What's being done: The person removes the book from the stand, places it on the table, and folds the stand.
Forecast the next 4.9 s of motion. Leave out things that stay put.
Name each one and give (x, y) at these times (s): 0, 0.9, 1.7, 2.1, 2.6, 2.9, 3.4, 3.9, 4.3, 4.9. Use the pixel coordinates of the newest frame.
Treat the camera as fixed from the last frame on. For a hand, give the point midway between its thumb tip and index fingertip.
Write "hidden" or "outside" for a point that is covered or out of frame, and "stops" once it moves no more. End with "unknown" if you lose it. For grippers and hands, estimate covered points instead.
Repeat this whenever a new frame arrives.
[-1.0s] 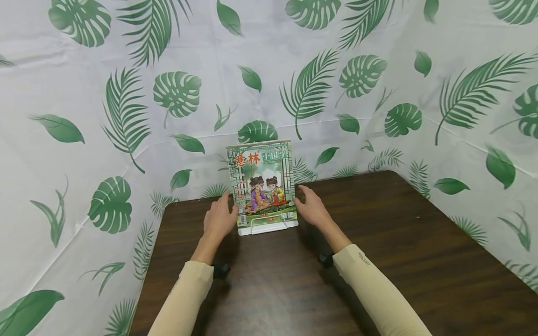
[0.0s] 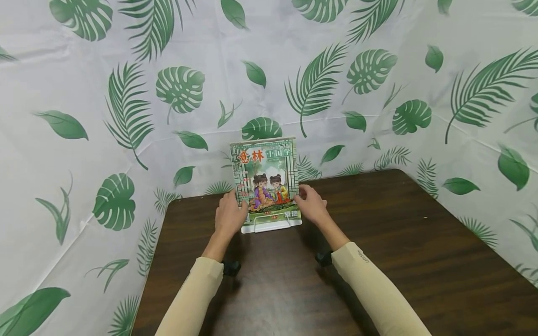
green illustrated magazine: (266, 182) (266, 181) (267, 179) (267, 177) (267, 172) (267, 168) (268, 165) (268, 162) (269, 158) (287, 156)
left hand: (242, 194) (242, 193) (240, 190) (240, 188) (240, 184) (240, 182) (239, 180) (239, 177) (240, 174) (256, 170)
right hand: (299, 190) (300, 188) (302, 185) (302, 183) (302, 180) (303, 177) (304, 175) (305, 172) (307, 169) (325, 169)

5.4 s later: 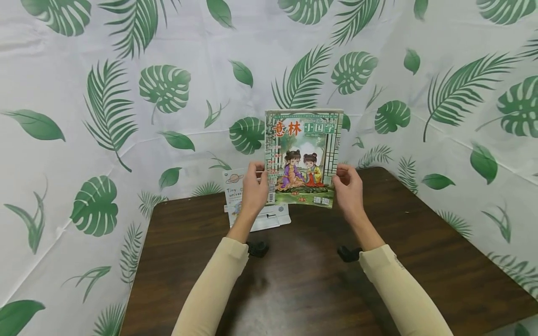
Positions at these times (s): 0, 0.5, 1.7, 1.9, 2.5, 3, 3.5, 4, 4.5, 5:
green illustrated magazine: (303, 158) (319, 172) (336, 213) (336, 215) (337, 219) (337, 222) stops
left hand: (268, 168) (289, 174) (307, 202) (307, 205) (308, 210) (309, 214) (308, 218) (310, 223) (287, 189) (259, 165)
right hand: (337, 171) (355, 181) (367, 207) (367, 210) (366, 213) (367, 218) (369, 224) (367, 225) (345, 209) (311, 208)

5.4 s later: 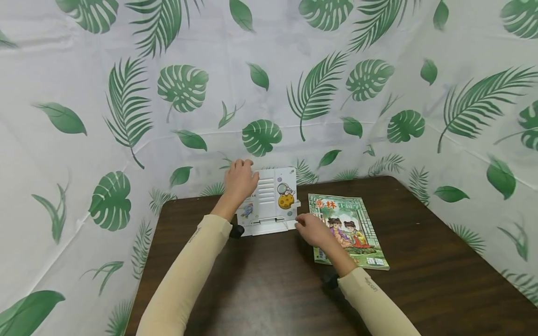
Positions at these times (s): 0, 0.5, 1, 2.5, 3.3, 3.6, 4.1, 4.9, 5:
left hand: (258, 168) (255, 172) (254, 172) (246, 179) (241, 188) (243, 190) (244, 192) (246, 188) (247, 185)
right hand: (298, 221) (293, 228) (288, 225) (294, 218) (290, 213) (289, 212) (287, 208) (281, 205) (281, 205)

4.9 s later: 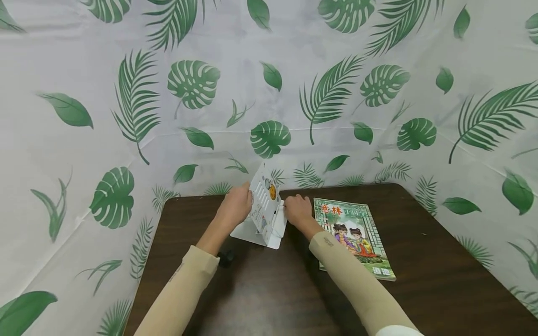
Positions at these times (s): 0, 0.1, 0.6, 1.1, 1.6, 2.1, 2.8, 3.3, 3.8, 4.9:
left hand: (255, 191) (255, 188) (259, 187) (261, 189) (254, 187) (266, 210) (268, 209) (266, 208) (268, 213) (260, 201)
right hand: (287, 208) (287, 208) (287, 206) (284, 205) (287, 198) (263, 195) (261, 200) (275, 195) (276, 195) (271, 200)

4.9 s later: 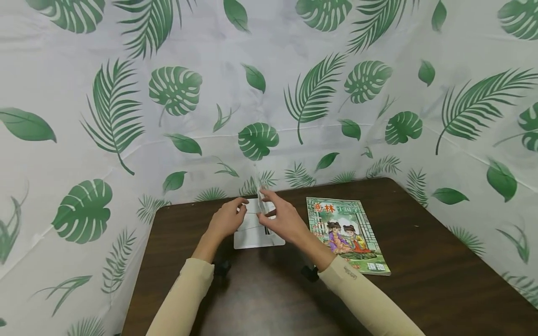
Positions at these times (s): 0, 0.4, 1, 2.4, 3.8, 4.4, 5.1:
white folding book stand: (260, 214) (255, 211) (252, 208) (248, 220) (249, 222) stops
left hand: (251, 204) (253, 195) (240, 204) (221, 239) (229, 239) (228, 238) (227, 231)
right hand: (261, 202) (256, 212) (248, 220) (237, 247) (270, 204) (274, 207) (282, 211)

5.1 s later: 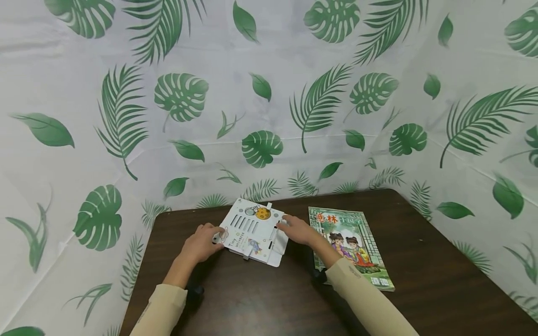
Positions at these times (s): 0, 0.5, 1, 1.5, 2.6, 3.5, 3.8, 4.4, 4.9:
left hand: (227, 239) (227, 235) (230, 230) (234, 225) (239, 218) (232, 246) (239, 253) stops
right hand: (283, 220) (285, 227) (286, 231) (285, 235) (274, 247) (284, 241) stops

